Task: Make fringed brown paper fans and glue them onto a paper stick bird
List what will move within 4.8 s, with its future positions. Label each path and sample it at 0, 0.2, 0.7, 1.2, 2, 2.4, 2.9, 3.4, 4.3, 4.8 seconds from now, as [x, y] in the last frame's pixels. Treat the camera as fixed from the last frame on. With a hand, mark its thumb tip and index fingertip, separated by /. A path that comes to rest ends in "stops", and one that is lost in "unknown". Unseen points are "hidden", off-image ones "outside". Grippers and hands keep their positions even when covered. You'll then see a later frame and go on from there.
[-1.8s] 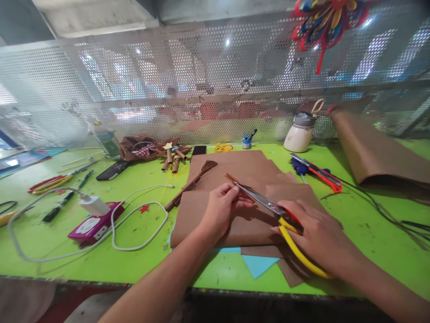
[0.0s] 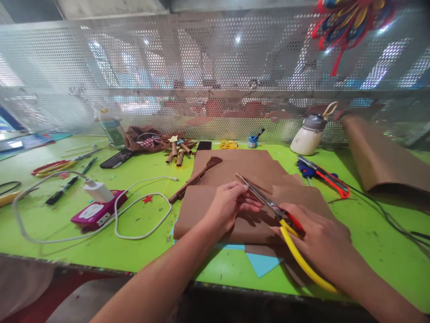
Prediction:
scissors with yellow and red handles: [283, 218] [287, 222] [291, 224] [287, 225] stops
pleated brown paper piece: [241, 182] [242, 184] [246, 189] [245, 188] [246, 189] stops
left hand: [249, 187]/[250, 192] [248, 185]/[248, 188] [250, 190]/[250, 194] [248, 191]/[252, 195] [248, 192]/[251, 196] [248, 193]/[251, 197] [249, 191]/[252, 196] [253, 191]/[256, 197] stops
right hand: [279, 227]/[279, 212] [285, 232]/[283, 214] [286, 235]/[287, 218] [283, 235]/[284, 217] [284, 240]/[284, 221] [285, 239]/[282, 223] [289, 237]/[289, 219] [287, 236]/[286, 217] [283, 237]/[285, 218] [284, 238]/[285, 220]

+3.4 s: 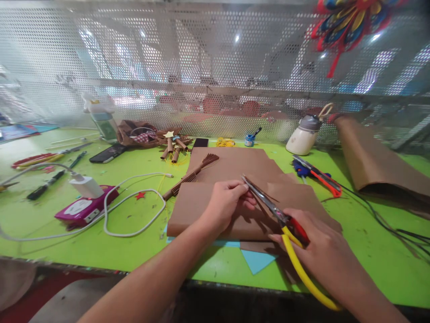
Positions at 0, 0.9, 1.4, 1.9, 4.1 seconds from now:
scissors with yellow and red handles: [285, 223] [284, 223] [284, 224] [283, 223] [346, 211]
pleated brown paper piece: [245, 185] [245, 185] [246, 186] [246, 187] [245, 205]
right hand: [283, 233]/[281, 215] [278, 234]/[281, 216] [279, 235]/[281, 217] [277, 233]/[281, 215] [333, 197]/[327, 194]

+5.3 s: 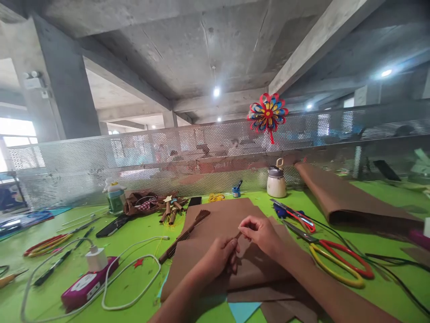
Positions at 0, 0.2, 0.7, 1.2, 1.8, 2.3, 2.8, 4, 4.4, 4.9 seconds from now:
pleated brown paper piece: [237, 237] [238, 238] [238, 237] [241, 235] [238, 231] [231, 237] [227, 230] [239, 231] stops
left hand: [239, 240]/[240, 252] [240, 242]/[243, 253] [241, 243]/[245, 250] [237, 238]/[242, 255] [235, 234]/[236, 241] [227, 228]/[228, 233] [221, 223]/[221, 228] [228, 225]/[234, 227] [233, 233]/[237, 232] [232, 229]/[236, 235]
right hand: [240, 229]/[241, 231] [241, 226]/[243, 227] [239, 225]/[242, 234] [237, 232]/[242, 241] [237, 234]/[240, 241] [236, 238]/[244, 246] [241, 238]/[249, 243] [244, 232]/[245, 233] [245, 231]/[247, 233] [245, 230]/[250, 234]

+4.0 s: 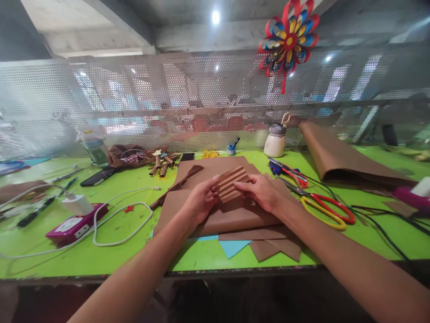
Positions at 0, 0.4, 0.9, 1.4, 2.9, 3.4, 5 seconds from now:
left hand: [219, 178]/[225, 180] [225, 186]/[228, 185] [223, 182]/[227, 188] [223, 182]/[227, 186] [227, 186]/[228, 188] [226, 186]/[231, 186] [223, 182]/[230, 183]
right hand: [236, 185]/[237, 186] [238, 184]/[239, 186] [238, 183]/[242, 187] [238, 183]/[241, 186] [237, 182]/[241, 188] [237, 184]/[241, 190] [281, 170]/[277, 176]

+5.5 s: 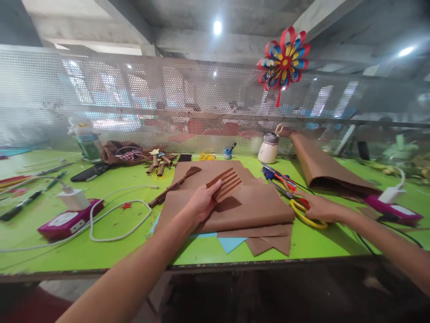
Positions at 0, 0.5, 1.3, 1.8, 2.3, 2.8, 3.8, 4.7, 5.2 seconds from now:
scissors with yellow and red handles: [296, 201] [279, 203] [232, 208] [228, 208] [228, 209] [233, 209] [234, 202] [233, 197] [234, 197]
pleated brown paper piece: [226, 183] [217, 178] [211, 172] [209, 171] [209, 172] [210, 172] [218, 175] [222, 175] [223, 175]
left hand: [223, 182]/[226, 181] [212, 176]/[217, 179] [205, 172]/[212, 171] [202, 171]/[210, 170] [201, 170]/[210, 168] [203, 170]/[210, 169] [213, 174]/[223, 177] [219, 177]/[228, 179] [218, 178]/[226, 184]

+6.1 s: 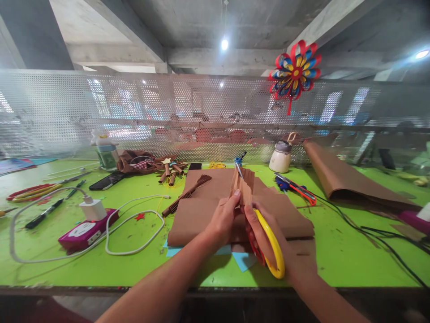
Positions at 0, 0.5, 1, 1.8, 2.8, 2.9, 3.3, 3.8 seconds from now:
scissors with yellow and red handles: [254, 212] [254, 212] [281, 192] [300, 205] stops
pleated brown paper piece: [240, 187] [238, 187] [237, 193] [238, 194] [239, 196] [241, 196] [244, 194] [252, 202]
left hand: [240, 192]/[251, 203] [240, 193]/[252, 201] [239, 195]/[242, 197] [241, 197]/[234, 200] [241, 200]/[237, 197] [242, 200]/[238, 199] [242, 197]/[241, 203] [249, 203]/[252, 211]
right hand: [248, 205]/[242, 207] [247, 206]/[242, 211] [274, 197]/[276, 193] [256, 205]/[251, 201] [382, 279]/[345, 259] [364, 264]/[333, 245] [243, 197]/[247, 204] [249, 198]/[251, 204]

